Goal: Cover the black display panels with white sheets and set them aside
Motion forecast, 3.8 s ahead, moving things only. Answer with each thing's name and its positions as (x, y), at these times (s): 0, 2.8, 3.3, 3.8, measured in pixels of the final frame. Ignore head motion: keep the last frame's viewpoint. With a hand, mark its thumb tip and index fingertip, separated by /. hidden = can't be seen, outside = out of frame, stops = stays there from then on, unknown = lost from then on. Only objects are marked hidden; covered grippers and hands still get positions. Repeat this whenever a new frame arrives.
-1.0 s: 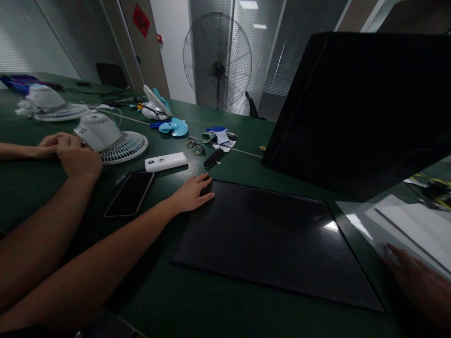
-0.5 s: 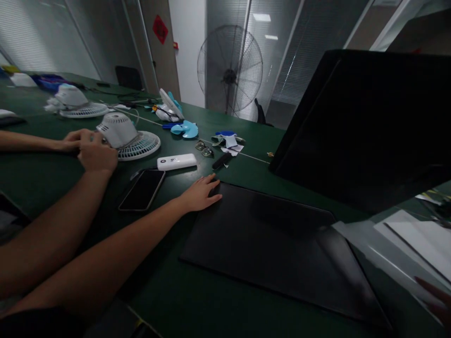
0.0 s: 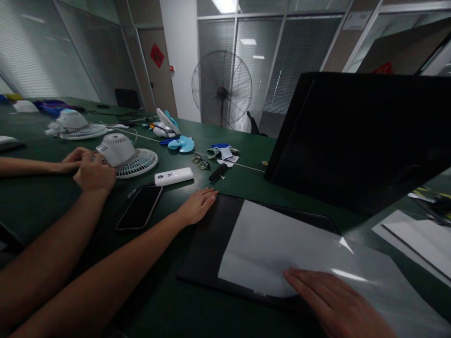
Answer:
glossy grey film sheet: (321, 263) (274, 247) stops
left hand: (215, 196)/(218, 193) (218, 210)/(223, 201) stops
right hand: (321, 302)/(286, 280) (332, 258)/(337, 244) unknown

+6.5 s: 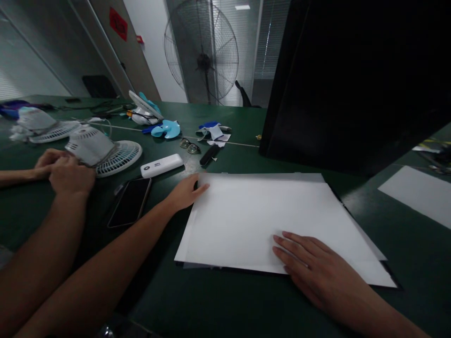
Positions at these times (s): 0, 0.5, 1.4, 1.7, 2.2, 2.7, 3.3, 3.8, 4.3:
translucent white sheet: (275, 218) (276, 225) (276, 228) (276, 228) hidden hidden hidden hidden hidden
translucent white sheet: (421, 194) (421, 194) outside (392, 230) (282, 225) (275, 227) (276, 228) (278, 232) (280, 232)
right hand: (294, 268)/(273, 252) (288, 273)/(267, 256) (411, 222)/(411, 225) (356, 230)/(348, 230) (282, 295)/(258, 265) (285, 284)/(273, 240) (282, 285)/(270, 238) (284, 291)/(273, 240) (287, 290)/(275, 239)

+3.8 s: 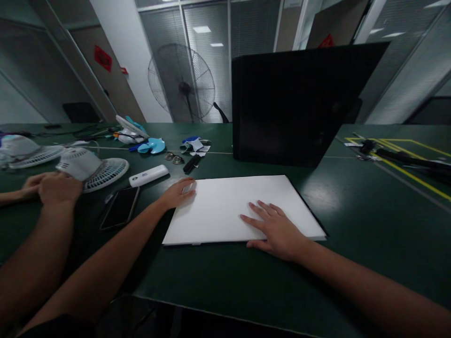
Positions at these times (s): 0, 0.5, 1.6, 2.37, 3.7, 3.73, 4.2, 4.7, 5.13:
black display panel: hidden hidden hidden (252, 204) hidden hidden hidden (307, 240) (254, 218)
glossy grey film sheet: hidden hidden hidden hidden hidden hidden hidden (285, 209) (253, 212)
opaque white sheet: (241, 207) (241, 207) (246, 206) (251, 201) hidden hidden hidden (362, 214) (362, 214)
translucent white sheet: (241, 207) (243, 208) (246, 206) (251, 201) hidden hidden hidden hidden hidden
left hand: (197, 191)/(196, 183) (199, 192)/(198, 183) (196, 189)/(198, 180) (193, 198)/(204, 186) (200, 200)/(206, 189) (200, 200)/(206, 189) (202, 200)/(207, 189) (203, 198)/(208, 189) (195, 186)/(200, 182)
right hand: (246, 247)/(240, 216) (249, 246)/(241, 216) (260, 237)/(255, 233) (278, 227)/(270, 217) unknown

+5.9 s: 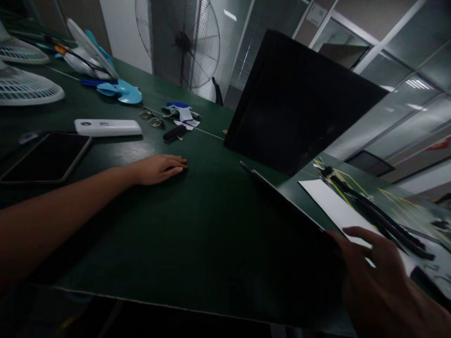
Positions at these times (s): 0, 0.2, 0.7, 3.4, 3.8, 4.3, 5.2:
black display panel: (323, 227) (344, 232) (360, 222) (253, 206) (253, 206) (253, 206) hidden
glossy grey film sheet: hidden hidden hidden (259, 206) (262, 206) (241, 201) (241, 201)
left hand: (181, 170)/(187, 169) (182, 171)/(188, 169) (183, 170)/(188, 168) (199, 149)/(205, 137) (212, 191)/(224, 163) (202, 185)/(209, 172) (201, 176)/(208, 167)

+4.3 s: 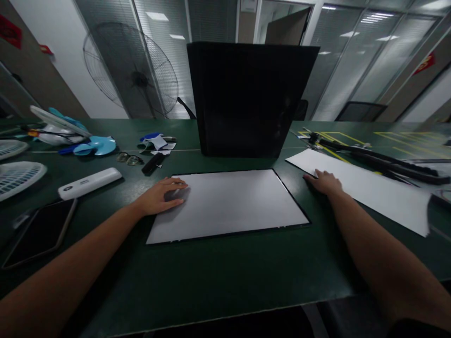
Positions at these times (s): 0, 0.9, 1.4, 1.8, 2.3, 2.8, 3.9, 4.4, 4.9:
translucent white sheet: hidden (266, 198) (236, 196) (228, 200) (229, 201) (229, 201) hidden hidden hidden
translucent white sheet: hidden hidden hidden hidden (361, 188) hidden (223, 201) (228, 203) (228, 203)
left hand: (183, 201)/(188, 187) (178, 195)/(185, 183) (180, 200)/(185, 187) (176, 193)/(184, 187) (178, 195)/(184, 184) (178, 197)/(183, 185) (178, 196)/(182, 177) (179, 197)/(183, 187) (176, 198)/(184, 185)
right hand: (305, 174)/(314, 167) (235, 222)/(230, 213) (234, 221)/(227, 199) (263, 187)/(263, 176) (309, 175)/(318, 171) unknown

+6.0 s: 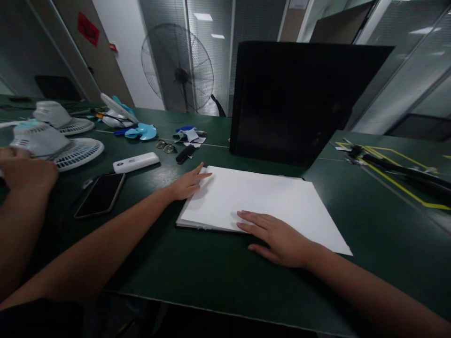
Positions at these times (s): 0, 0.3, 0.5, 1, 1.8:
left hand: (206, 186)/(211, 174) (209, 184)/(209, 179) (208, 185)/(206, 176) (207, 186)/(204, 173) (200, 180)/(204, 173)
right hand: (252, 249)/(236, 226) (256, 240)/(240, 222) (254, 238)/(245, 213) (255, 241)/(244, 217) (262, 237)/(251, 233)

